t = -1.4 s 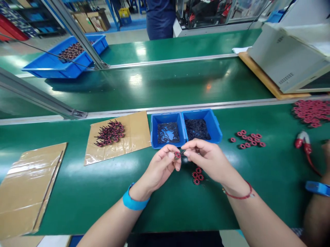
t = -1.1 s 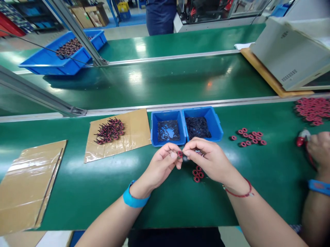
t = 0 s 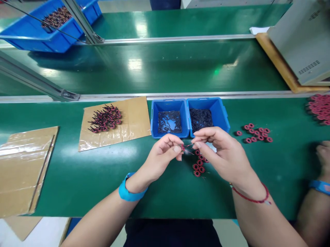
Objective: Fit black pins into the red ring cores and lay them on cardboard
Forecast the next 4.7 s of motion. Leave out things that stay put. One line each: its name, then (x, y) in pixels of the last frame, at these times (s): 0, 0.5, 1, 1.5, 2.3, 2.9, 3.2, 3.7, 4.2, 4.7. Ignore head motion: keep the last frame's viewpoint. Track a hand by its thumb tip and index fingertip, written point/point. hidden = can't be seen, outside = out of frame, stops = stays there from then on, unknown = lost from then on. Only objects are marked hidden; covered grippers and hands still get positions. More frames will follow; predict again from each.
red ring core with wire leads: (182, 148) (182, 147) (172, 138) (146, 124) (144, 123) (170, 143) (175, 145) (176, 147) (177, 147) (176, 145)
thin black pin: hidden hidden hidden hidden hidden (180, 135) (183, 139) (183, 143) (184, 142) (181, 140)
left hand: (182, 146)/(182, 145) (182, 148)/(186, 141) (172, 137)/(176, 133) (144, 121)/(146, 123) (140, 120)/(141, 122) (168, 139)/(176, 136) (173, 142)/(180, 141) (175, 144)/(183, 144) (175, 144)/(182, 143) (175, 143)/(181, 141)
right hand: (196, 143)/(193, 136) (196, 140)/(189, 137) (197, 132)/(194, 131) (169, 117)/(171, 120) (168, 123)/(169, 125) (184, 129)/(184, 127) (188, 135)/(189, 136) (189, 135)/(191, 138) (187, 138)/(188, 140) (186, 140)/(182, 141)

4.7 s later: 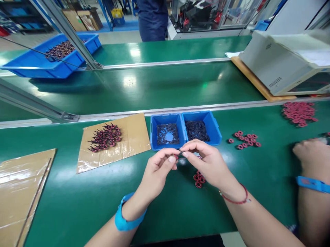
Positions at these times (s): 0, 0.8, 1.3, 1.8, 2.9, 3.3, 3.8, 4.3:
red ring core with wire leads: (175, 158) (171, 154) (177, 161) (175, 160) (171, 151) (175, 153) (175, 154) (148, 140)
left hand: (175, 156)/(179, 154) (170, 151)/(174, 148) (177, 158)/(177, 157) (176, 156)/(176, 156) (170, 149)/(174, 146) (174, 153)/(173, 149) (173, 151)/(175, 151) (146, 137)/(149, 138)
right hand: (184, 152)/(181, 153) (186, 152)/(175, 146) (181, 156)/(181, 160) (177, 162)/(177, 158) (184, 155)/(182, 152) (181, 154)/(180, 159) (182, 153)/(179, 152) (169, 136)/(165, 137)

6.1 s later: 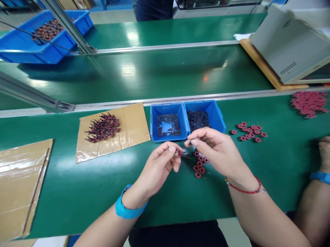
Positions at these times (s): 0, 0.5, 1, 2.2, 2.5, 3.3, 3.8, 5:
red ring core with wire leads: (177, 152) (177, 149) (177, 149) (145, 127) (158, 135) (179, 147) (180, 148) (124, 131)
thin black pin: hidden (176, 142) (175, 142) (142, 125) hidden hidden hidden hidden
thin black pin: hidden hidden hidden hidden (175, 123) (187, 141) (185, 141) hidden
left hand: (176, 145)/(181, 151) (175, 145)/(180, 143) (175, 145)/(180, 144) (148, 128)/(148, 126) (160, 136)/(160, 132) (181, 150)/(178, 144) (181, 150)/(179, 143) (187, 170)/(191, 163)
right hand: (190, 140)/(186, 139) (190, 139)/(185, 133) (192, 140)/(189, 140) (169, 126)/(168, 128) (177, 124)/(175, 129) (191, 137)/(192, 139) (191, 138)/(186, 133) (198, 122)/(194, 124)

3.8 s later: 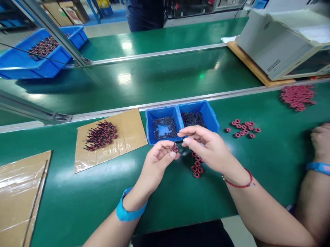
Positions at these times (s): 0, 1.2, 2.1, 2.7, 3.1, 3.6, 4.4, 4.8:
red ring core with wire leads: (175, 149) (121, 137) stops
red ring core with wire leads: (194, 168) (194, 168) (174, 150) (177, 150) (173, 150) (177, 154) (177, 152) (176, 151)
thin black pin: hidden hidden (178, 145) (178, 145) (190, 140) hidden hidden (188, 141)
left hand: (176, 151)/(174, 145) (185, 171)/(189, 164) (177, 153)/(174, 148) (177, 152)/(177, 147) (173, 150)/(176, 146) (175, 151)/(180, 154) (176, 152)/(177, 150) (175, 151)/(180, 146)
right hand: (185, 139)/(180, 135) (192, 123)/(189, 125) (178, 148)/(178, 146) (179, 146)/(178, 146) (186, 138)/(187, 139) (180, 152)/(180, 155) (180, 149)/(181, 150) (187, 138)/(188, 140)

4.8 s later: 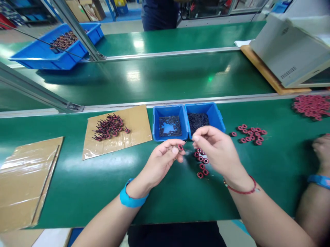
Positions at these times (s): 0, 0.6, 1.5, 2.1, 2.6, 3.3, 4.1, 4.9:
red ring core with wire leads: (180, 148) (180, 149) (179, 148) (177, 147) (177, 146) (178, 147) (145, 128) (177, 150)
thin black pin: (193, 139) (188, 142) (187, 138) (183, 139) (181, 139) (182, 144) hidden hidden
left hand: (180, 148)/(184, 143) (181, 150)/(184, 145) (179, 150)/(182, 144) (179, 148)/(179, 142) (177, 148)/(178, 141) (177, 147)/(177, 144) (143, 126)/(145, 128) (175, 147)/(180, 148)
right hand: (192, 137)/(193, 139) (192, 138)/(192, 135) (191, 138)/(187, 137) (181, 144)/(180, 147) (185, 139)/(181, 139) (186, 143)/(186, 148) (171, 128)/(169, 130) (186, 135)/(191, 135)

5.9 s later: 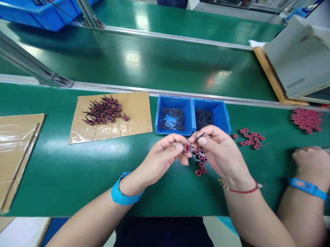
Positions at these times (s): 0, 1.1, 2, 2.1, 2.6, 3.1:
red ring core with wire leads: (187, 148) (183, 141) (179, 138) (180, 140) (182, 141) (177, 138)
thin black pin: (201, 136) (208, 132) (195, 137) (197, 137) (197, 136) hidden
left hand: (185, 144)/(189, 145) (185, 144)/(184, 137) (184, 144)/(176, 136) (185, 145)/(176, 137) (186, 146)/(179, 138) (181, 140)/(179, 132)
right hand: (196, 138)/(199, 138) (203, 134)/(203, 132) (195, 138)/(192, 140) (196, 137)/(193, 139) (196, 138)/(193, 139) (203, 139)/(207, 118)

